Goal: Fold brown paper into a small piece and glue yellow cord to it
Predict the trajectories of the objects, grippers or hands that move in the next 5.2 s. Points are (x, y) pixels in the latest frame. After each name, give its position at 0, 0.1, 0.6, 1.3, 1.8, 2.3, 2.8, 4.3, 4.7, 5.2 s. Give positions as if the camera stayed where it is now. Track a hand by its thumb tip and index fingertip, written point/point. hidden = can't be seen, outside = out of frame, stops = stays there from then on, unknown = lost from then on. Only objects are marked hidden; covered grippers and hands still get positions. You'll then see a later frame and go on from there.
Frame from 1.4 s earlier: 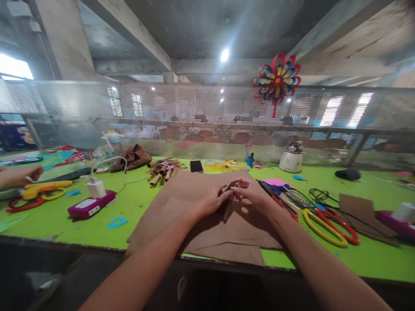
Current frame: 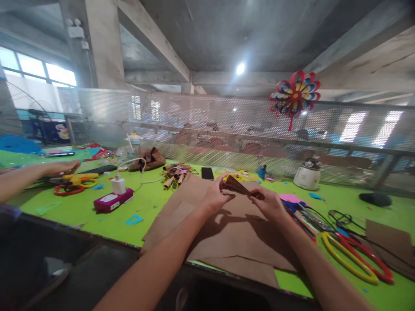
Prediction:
small folded brown paper: (235, 185) (235, 185) (240, 196) (240, 195) (234, 194) (235, 212) (239, 216) (240, 207) (241, 210) (221, 196)
left hand: (209, 197)/(202, 175) (208, 197)/(202, 175) (203, 202)/(210, 179) (209, 197)/(216, 190) (209, 193)/(211, 191) (215, 200)/(217, 207) (219, 210)/(219, 213) (216, 202)/(218, 212) (217, 203)/(219, 212) (204, 195)/(207, 201)
right hand: (220, 197)/(220, 196) (220, 197)/(220, 196) (219, 201)/(218, 201) (219, 199)/(217, 182) (215, 197)/(212, 191) (216, 193)/(212, 192) (217, 199)/(213, 193) (220, 200)/(218, 195) (219, 194)/(217, 193) (208, 171)/(209, 171)

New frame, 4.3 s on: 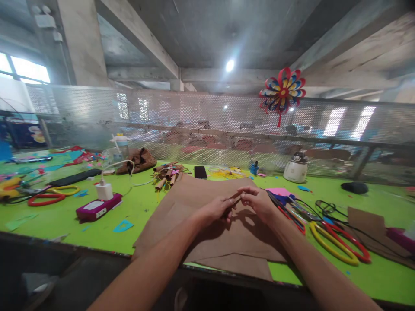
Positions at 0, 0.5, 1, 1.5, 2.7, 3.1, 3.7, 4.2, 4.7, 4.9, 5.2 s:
small folded brown paper: (232, 203) (233, 206) (213, 194) (212, 192) hidden (221, 205) (221, 207) (220, 206) (219, 201) stops
yellow cord: hidden hidden (220, 171) (226, 167) (225, 213) (231, 199) (224, 205) (220, 231) (214, 247) (217, 252) (215, 247)
left hand: (209, 200)/(212, 210) (210, 201)/(212, 210) (197, 194)/(200, 200) (193, 194)/(197, 197) unknown
right hand: (213, 197)/(211, 193) (211, 192)/(210, 191) (200, 169)/(202, 169) (203, 155)/(204, 157) (218, 229)/(217, 234) (198, 239)/(199, 243) (204, 239)/(192, 240) (191, 277)/(183, 283) outside unknown

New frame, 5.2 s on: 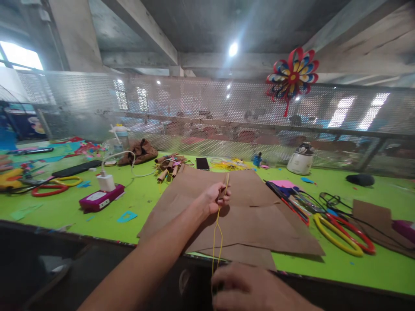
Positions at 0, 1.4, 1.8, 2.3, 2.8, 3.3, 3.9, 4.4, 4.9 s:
small folded brown paper: (222, 192) (237, 195) (240, 192) (238, 193) (214, 178) (214, 181) (217, 182) (233, 188) (235, 188)
left hand: (198, 188)/(202, 187) (213, 195)/(221, 198) (215, 192)/(223, 196) (214, 191)/(219, 196) (191, 176)/(194, 177) (190, 178)/(192, 178) (193, 181)/(197, 181) (210, 186)/(216, 188) (212, 186)/(217, 191)

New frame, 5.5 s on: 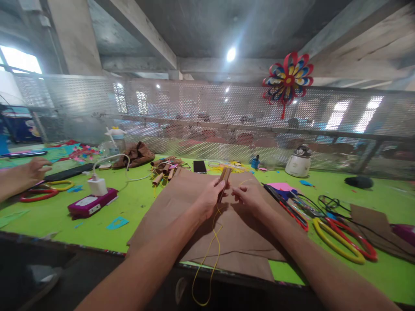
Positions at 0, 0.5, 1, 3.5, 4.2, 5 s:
small folded brown paper: (223, 183) (217, 185) (220, 182) (224, 184) (233, 191) (234, 194)
left hand: (197, 183)/(201, 183) (193, 182)/(195, 183) (193, 180)/(196, 181) (202, 184)/(203, 186) (209, 193)/(211, 197) (208, 199)/(209, 203)
right hand: (205, 191)/(208, 199) (194, 206)/(198, 214) (205, 196)/(208, 203) unknown

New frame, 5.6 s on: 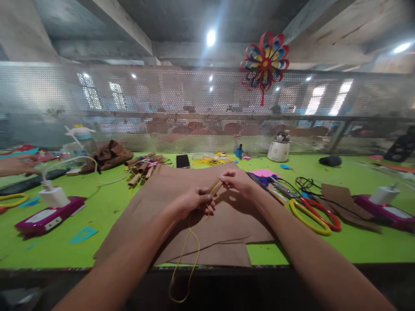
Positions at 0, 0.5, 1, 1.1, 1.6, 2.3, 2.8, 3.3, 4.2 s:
small folded brown paper: (214, 190) (210, 187) (213, 190) (212, 189) (211, 182) (209, 177) (208, 174) (198, 170) (199, 172)
yellow cord: (191, 243) (194, 239) (192, 241) (193, 240) (193, 239) (192, 238) (193, 239) (191, 234) (189, 234)
left hand: (188, 198)/(187, 201) (185, 194)/(186, 196) (188, 200)/(189, 200) (189, 201)/(189, 201) (187, 195)/(189, 194) (183, 189)/(187, 185) (181, 186)/(187, 182) (175, 180)/(178, 177) (173, 182)/(177, 179)
right hand: (191, 180)/(194, 182) (188, 179)/(187, 176) (191, 178)/(193, 181) (191, 177)/(193, 181) (196, 170)/(193, 175) (195, 177)/(189, 166) (193, 186)/(184, 179) (171, 200)/(176, 207) (169, 213)/(172, 220)

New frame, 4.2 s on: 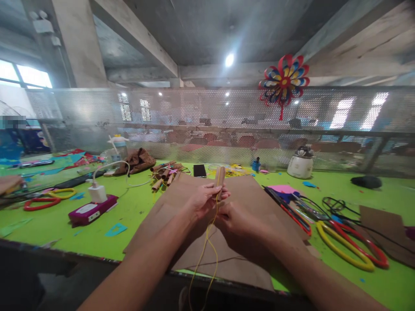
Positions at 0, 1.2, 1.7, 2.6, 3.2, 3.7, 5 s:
small folded brown paper: (219, 182) (236, 195) (235, 195) (234, 190) (236, 191) (218, 188) (222, 186)
left hand: (193, 190)/(197, 187) (209, 202)/(210, 201) (206, 202)/(208, 203) (203, 201)/(208, 190) (208, 201)/(210, 199) (192, 193)/(194, 191) (193, 192)/(193, 191)
right hand: (188, 220)/(191, 228) (214, 182)/(215, 184) (213, 182)/(212, 182) (224, 187)/(214, 176) (224, 170)/(214, 176) (235, 170)/(235, 179) (278, 193)/(283, 199)

